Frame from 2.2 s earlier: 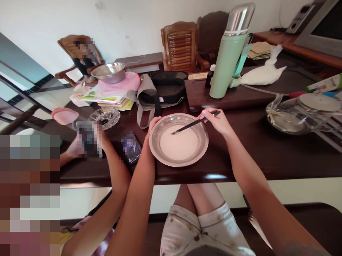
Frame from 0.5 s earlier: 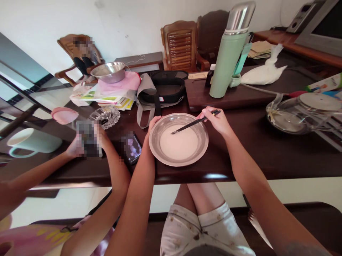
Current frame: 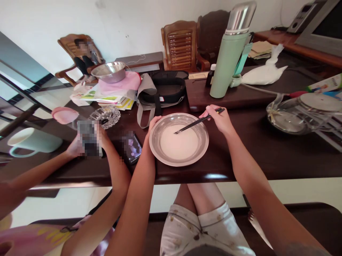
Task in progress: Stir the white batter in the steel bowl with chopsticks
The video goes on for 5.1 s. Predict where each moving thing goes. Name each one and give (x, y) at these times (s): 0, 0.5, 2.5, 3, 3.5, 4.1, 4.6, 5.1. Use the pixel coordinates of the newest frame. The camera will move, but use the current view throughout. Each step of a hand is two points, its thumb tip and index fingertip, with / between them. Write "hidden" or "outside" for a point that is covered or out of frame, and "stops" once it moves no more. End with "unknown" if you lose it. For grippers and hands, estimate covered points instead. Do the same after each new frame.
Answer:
pair of black chopsticks: (199, 121) (202, 122) (194, 123) (199, 122) (201, 124) (192, 125) (198, 122) (202, 123)
right hand: (205, 107)/(204, 118) (207, 106)/(205, 118) (200, 112)/(199, 120) (205, 107)/(203, 118) (206, 106)/(205, 120) (199, 113)/(198, 122) (204, 108)/(202, 119) (206, 106)/(205, 119)

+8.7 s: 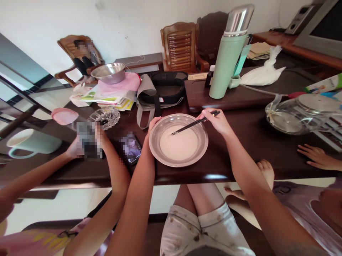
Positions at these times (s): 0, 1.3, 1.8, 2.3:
pair of black chopsticks: (196, 123) (200, 127) (196, 125) (202, 124)

